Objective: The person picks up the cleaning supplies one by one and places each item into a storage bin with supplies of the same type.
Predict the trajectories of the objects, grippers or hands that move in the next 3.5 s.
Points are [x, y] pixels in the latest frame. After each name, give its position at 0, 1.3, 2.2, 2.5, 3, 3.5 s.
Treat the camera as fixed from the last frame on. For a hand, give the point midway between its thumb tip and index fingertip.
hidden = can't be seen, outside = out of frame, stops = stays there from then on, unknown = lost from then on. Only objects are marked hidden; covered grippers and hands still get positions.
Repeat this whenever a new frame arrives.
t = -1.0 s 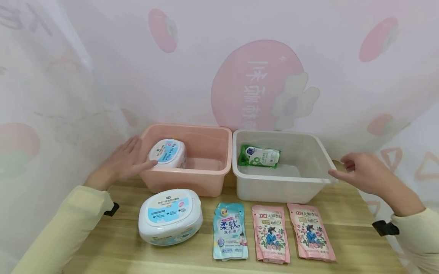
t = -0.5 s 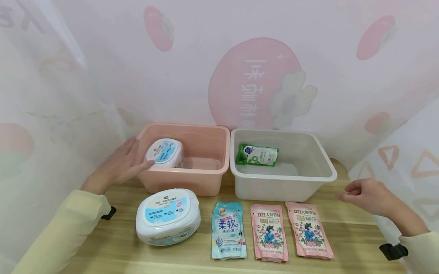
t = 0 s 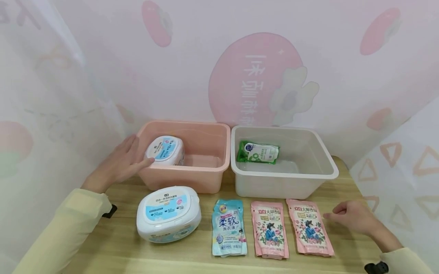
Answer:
pink detergent pouch: [309, 228] [317, 225] [365, 209] [376, 193] [374, 156] [339, 137]
right hand: [318, 212] [308, 217] [354, 201] [366, 185] [362, 150] [327, 133]

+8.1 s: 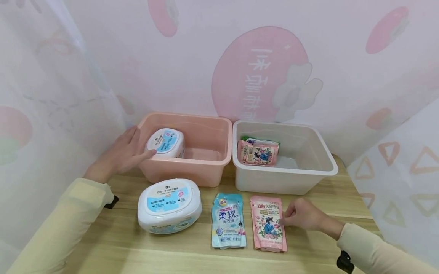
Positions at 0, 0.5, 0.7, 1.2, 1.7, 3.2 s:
pink detergent pouch: [268, 223] [268, 222] [268, 223] [274, 221] [285, 216] [296, 136]
right hand: [274, 222] [269, 223] [268, 222] [268, 218] [278, 213] [295, 136]

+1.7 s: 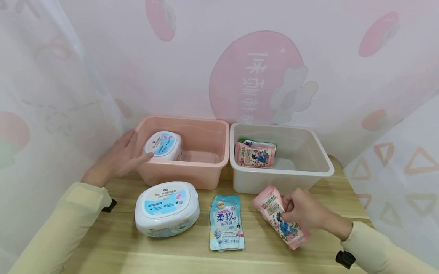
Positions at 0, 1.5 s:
pink detergent pouch: [281, 218] [291, 138]
right hand: [275, 214] [290, 138]

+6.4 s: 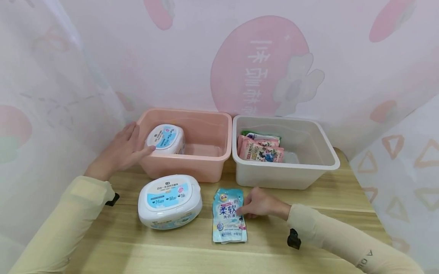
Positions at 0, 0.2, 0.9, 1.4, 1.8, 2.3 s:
light blue detergent pouch: [229, 216] [229, 216] [237, 215] [259, 211] [283, 196] [307, 157]
right hand: [233, 213] [231, 214] [232, 210] [253, 207] [277, 191] [301, 153]

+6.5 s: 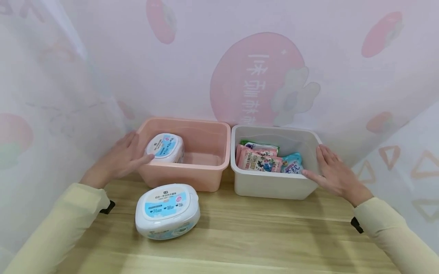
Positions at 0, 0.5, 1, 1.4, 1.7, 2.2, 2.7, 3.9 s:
white oval tub with blue label: [167, 211] [167, 211] [167, 211] [167, 211] [167, 211] [168, 210] [169, 211] [188, 137]
left hand: [140, 144] [136, 146] [145, 167] [159, 194] [162, 201] [165, 204] [166, 204] [185, 133]

